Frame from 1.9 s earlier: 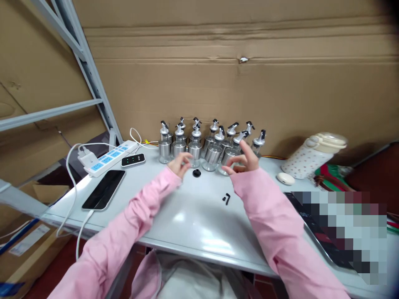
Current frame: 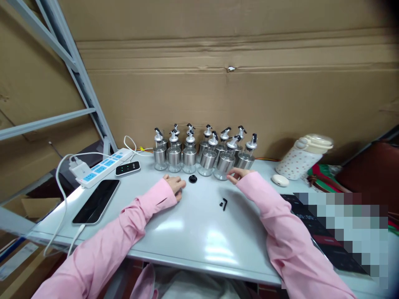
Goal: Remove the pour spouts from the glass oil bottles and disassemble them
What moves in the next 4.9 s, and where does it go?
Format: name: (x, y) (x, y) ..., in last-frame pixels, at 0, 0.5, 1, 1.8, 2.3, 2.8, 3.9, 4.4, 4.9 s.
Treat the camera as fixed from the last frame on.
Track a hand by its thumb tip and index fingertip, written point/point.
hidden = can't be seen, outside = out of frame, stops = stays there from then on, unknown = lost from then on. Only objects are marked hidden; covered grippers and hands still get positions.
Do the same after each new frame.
silver spout body: (190, 192) (183, 194) (181, 194) (181, 207) stops
small black spout tip: (221, 204) (220, 202) (215, 183) stops
glass oil bottle with steel sleeve: (160, 157) (160, 157) (160, 157) (160, 157) (160, 157) (160, 157) (160, 160) (169, 180) (171, 174)
silver spout body: (158, 136) (158, 136) (158, 136) (158, 136) (158, 136) (158, 136) (158, 139) (166, 156) (175, 158)
black spout lever: (158, 130) (158, 130) (158, 130) (158, 130) (158, 130) (158, 130) (159, 133) (167, 148) (180, 150)
left hand: (179, 193)/(183, 189) (187, 200)/(186, 192) (189, 202)/(185, 189) (184, 199)/(189, 207) unknown
right hand: (227, 178)/(228, 179) (219, 203)/(219, 201) (214, 183)/(214, 182) (215, 182)/(217, 186) (217, 175)/(219, 181) (205, 189)/(202, 185) (195, 198)/(189, 183) (205, 185)/(200, 179) (173, 154)/(177, 154)

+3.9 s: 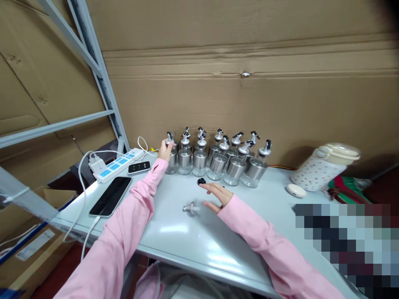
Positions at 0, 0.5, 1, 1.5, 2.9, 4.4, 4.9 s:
glass oil bottle with steel sleeve: (171, 161) (179, 180) (183, 175) (182, 175) (173, 155) (174, 158) (174, 158)
silver spout body: (170, 140) (178, 157) (186, 160) (184, 163) (236, 174) (204, 203) (204, 198)
black spout lever: (170, 135) (179, 150) (191, 152) hidden (244, 169) (208, 194) (207, 190)
black spout stopper: hidden hidden hidden hidden (230, 177) (201, 209) (202, 206)
left hand: (173, 140)/(171, 141) (181, 157)/(182, 156) (192, 164)/(188, 157) (193, 166)/(188, 162) (176, 167)/(183, 153) (212, 216)/(199, 207) (209, 212)/(199, 207)
right hand: (204, 201)/(198, 186) (216, 188)/(210, 182) (185, 156)/(188, 156) (184, 162)/(183, 162) (236, 173)/(242, 165) (210, 201)/(208, 195) (210, 197)/(201, 186)

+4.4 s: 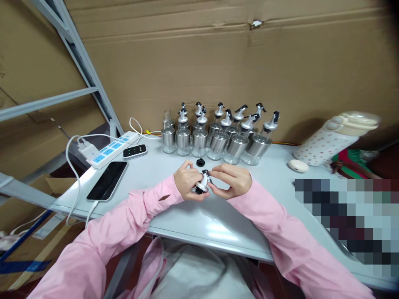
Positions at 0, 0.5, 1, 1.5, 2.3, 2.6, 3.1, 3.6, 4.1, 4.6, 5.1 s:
black spout lever: (232, 187) (232, 187) (232, 187) (232, 187) (232, 187) (231, 185) (238, 184) (238, 180) (236, 181) (235, 178) (228, 171)
silver spout body: (203, 183) (202, 179) (195, 173) stops
black spout lever: (206, 174) (205, 170) (241, 161) (239, 168) (235, 178) (236, 178) (236, 178) (236, 178) (235, 177) (235, 176) (228, 169)
black spout stopper: (199, 189) (200, 186) (191, 178) stops
left hand: (211, 195)/(198, 187) (208, 192)/(197, 187) (198, 185)/(191, 179) (197, 181)/(190, 176) (198, 182)/(191, 177) stops
right hand: (208, 181)/(206, 175) (208, 177)/(199, 167) (243, 162)/(235, 163) unknown

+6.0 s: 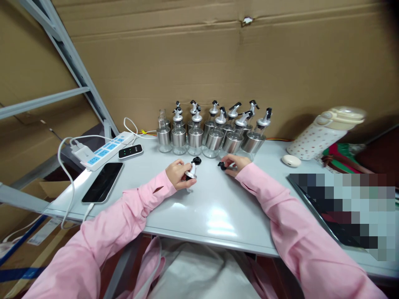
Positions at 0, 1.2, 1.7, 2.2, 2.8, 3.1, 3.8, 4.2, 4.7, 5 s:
silver spout body: (191, 171) (198, 176) (195, 164) (192, 165) (192, 164) (192, 165) (200, 183) (200, 177) (195, 168) (191, 167)
small black spout tip: hidden hidden hidden hidden hidden hidden hidden (207, 175) (221, 164) (229, 175)
black spout stopper: (188, 176) (195, 180) (192, 168) (190, 169) (190, 169) (189, 170) (194, 186) (194, 179) (190, 172) (188, 173)
left hand: (196, 181)/(189, 177) (204, 187)/(196, 181) (200, 169)/(202, 164) (196, 170)/(197, 165) (196, 170)/(193, 170) (196, 171)/(193, 170) (205, 193)/(197, 183) (202, 188)/(199, 175) (198, 174)/(196, 170) (195, 173)/(195, 171)
right hand: (226, 170)/(221, 163) (224, 170)/(220, 169) (224, 173)/(219, 173) (223, 172)/(219, 173) (225, 175)/(219, 169) (221, 174)/(217, 173) (204, 173)/(200, 174) (205, 169)/(205, 175) (222, 163)/(222, 168) (229, 175)/(229, 175)

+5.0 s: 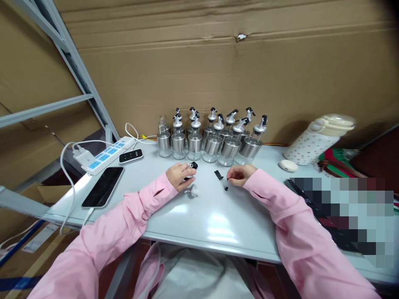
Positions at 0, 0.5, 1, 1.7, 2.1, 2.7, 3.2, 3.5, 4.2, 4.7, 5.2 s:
silver spout body: (190, 172) (190, 173) (194, 181) (197, 176) (204, 175) (204, 178) (205, 183) (207, 179) (205, 179) (204, 180) (200, 175)
black spout stopper: (188, 178) (188, 178) (190, 187) (199, 179) (209, 176) (209, 176) (211, 183) (213, 180) (211, 179) (211, 180) (207, 175)
left hand: (194, 178)/(194, 176) (195, 180)/(196, 176) (198, 188)/(193, 183) (202, 186)/(200, 175) (200, 178)/(202, 173) (205, 183)/(200, 176) (209, 187)/(199, 179) (208, 185)/(201, 176) (204, 181)/(194, 173) (202, 182)/(194, 174) (195, 178)/(192, 174)
right hand: (228, 180)/(228, 180) (229, 187)/(228, 188) (213, 172)/(210, 169) (205, 179)/(206, 175) (210, 182)/(211, 182) (207, 179)/(212, 185) (208, 178)/(213, 189) (210, 174)/(211, 185) (210, 177)/(207, 182) (211, 181)/(208, 182) (206, 179)/(204, 177)

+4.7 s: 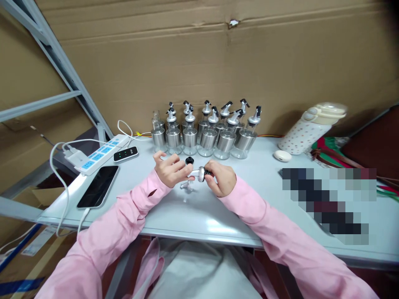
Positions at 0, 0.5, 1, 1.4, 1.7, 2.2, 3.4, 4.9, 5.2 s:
silver spout body: (199, 174) (195, 169) (193, 169) (193, 169) (177, 156) (186, 176) (186, 180) (189, 182) (189, 182)
black spout stopper: (206, 174) (203, 169) (201, 169) (201, 169) (214, 156) (213, 153) (195, 164) stops
glass oil bottle with pour spout: (174, 140) (174, 140) (174, 140) (174, 140) (174, 140) (174, 140) (174, 140) (171, 144) (166, 156)
left hand: (197, 176)/(189, 168) (190, 172)/(188, 169) (188, 165)/(184, 174) (189, 162)/(180, 176) (177, 153)/(173, 167) (184, 171)/(183, 174) (195, 190)/(191, 181) (171, 120)/(172, 115) (162, 130)/(164, 128)
right hand: (206, 175)/(203, 176) (201, 172)/(200, 171) (200, 172)/(200, 167) (200, 172)/(199, 166) (214, 161)/(211, 154) (217, 157)/(214, 154) (199, 174)/(193, 172) (206, 168)/(199, 164) (205, 162)/(200, 162)

